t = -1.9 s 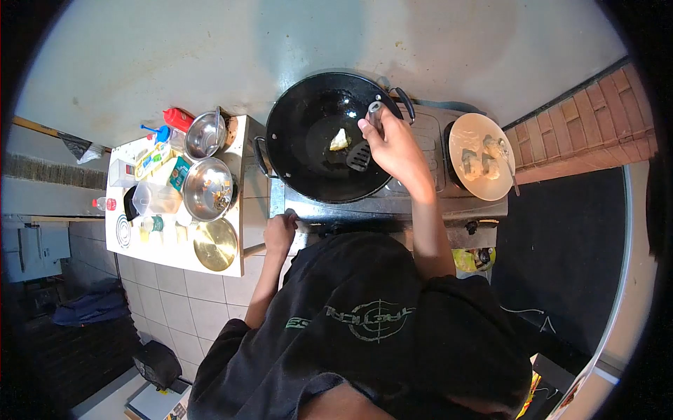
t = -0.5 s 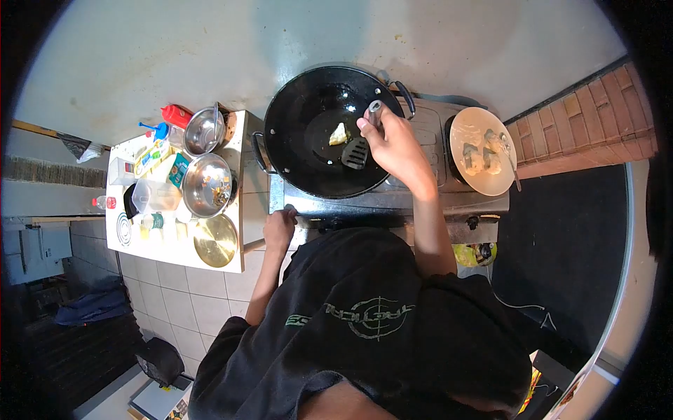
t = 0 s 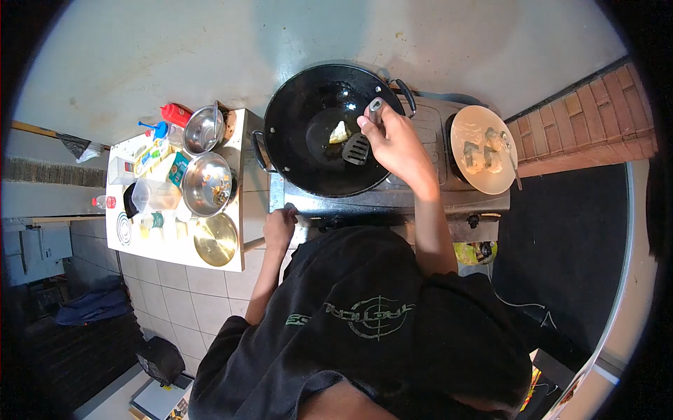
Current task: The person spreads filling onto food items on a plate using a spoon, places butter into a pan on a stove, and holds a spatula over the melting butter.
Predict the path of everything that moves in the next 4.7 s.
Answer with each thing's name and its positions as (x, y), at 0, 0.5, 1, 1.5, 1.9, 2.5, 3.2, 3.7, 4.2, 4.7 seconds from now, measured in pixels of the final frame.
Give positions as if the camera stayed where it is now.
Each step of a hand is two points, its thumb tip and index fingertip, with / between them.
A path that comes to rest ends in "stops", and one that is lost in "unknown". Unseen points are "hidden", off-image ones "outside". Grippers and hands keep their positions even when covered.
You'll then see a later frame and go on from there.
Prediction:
slotted spatula with grey handle: (364, 135) (365, 142) (362, 139) (367, 132) (369, 145) (349, 150) (346, 150) (393, 157) (380, 156) (356, 154)
left hand: (293, 207)/(293, 215) (293, 207)/(293, 215) (293, 207)/(293, 215) (294, 207)/(294, 215) (295, 206)/(294, 217) (294, 209)/(294, 215) (296, 207)/(295, 215) (293, 207)/(295, 211) (293, 210)/(294, 211) (301, 228)/(296, 226)
right hand: (364, 117)/(369, 115) (364, 118)/(370, 116) (362, 116)/(370, 116) (371, 113)/(379, 116) (376, 122)/(382, 127) (354, 126)/(360, 128) (367, 145)/(368, 145) (414, 138)/(412, 142) (413, 132)/(407, 138) (402, 138)/(398, 154)

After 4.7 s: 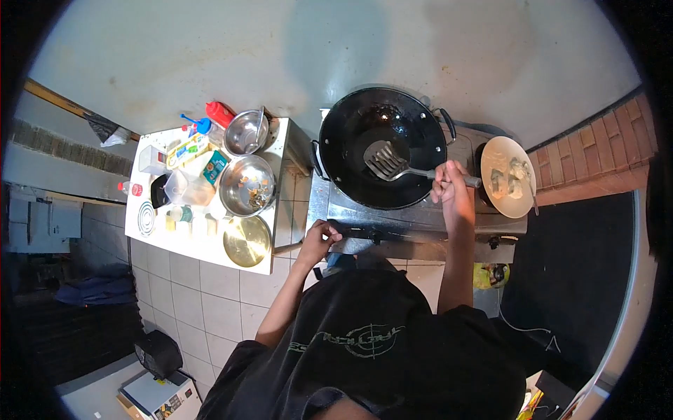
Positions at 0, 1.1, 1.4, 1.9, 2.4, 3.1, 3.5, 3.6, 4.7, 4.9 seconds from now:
slotted spatula with grey handle: (412, 171) (438, 172) (447, 151) (428, 164) (416, 164) (426, 163) (421, 164) (421, 158) (421, 163) (422, 158)
left hand: (342, 236)/(336, 234) (360, 248)/(335, 222) (360, 244)/(337, 219) stops
right hand: (452, 161)/(447, 174) (455, 153)/(451, 158) (449, 138)/(457, 142) (424, 146)/(425, 139) (414, 148)/(416, 145) (425, 143)/(423, 135) (420, 145)/(421, 141) (424, 142)/(423, 138) (422, 141)/(423, 136) (427, 141)/(427, 130)

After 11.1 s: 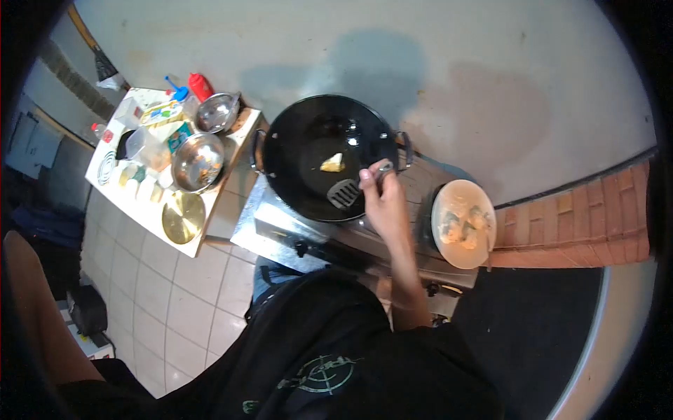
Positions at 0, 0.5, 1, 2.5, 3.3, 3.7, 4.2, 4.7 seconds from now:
slotted spatula with grey handle: (359, 185) (363, 188) (364, 183) (361, 170) (359, 161) (358, 164) (360, 166) (359, 170)
right hand: (364, 168)/(369, 172) (372, 172)/(374, 179) (373, 167)/(376, 173) (365, 144)/(373, 148) (366, 144)/(373, 142) (362, 147)/(370, 146) (365, 149)/(372, 146) (364, 148)/(377, 145)

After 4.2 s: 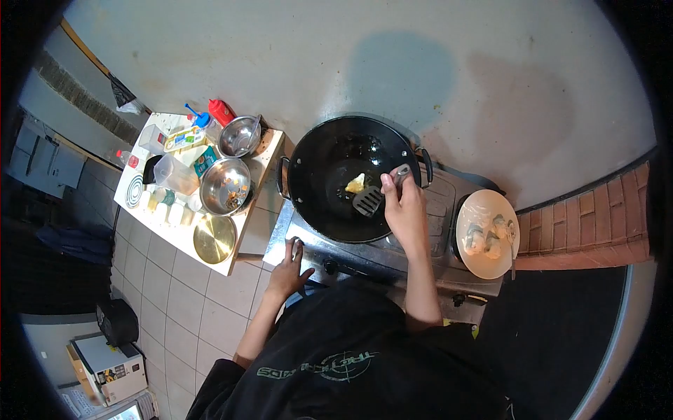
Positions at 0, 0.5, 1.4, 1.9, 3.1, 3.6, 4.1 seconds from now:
right hand: (384, 175)/(392, 170) (384, 174)/(397, 167) (389, 180)/(397, 176) (390, 181)/(399, 175) (391, 182)/(396, 179) stops

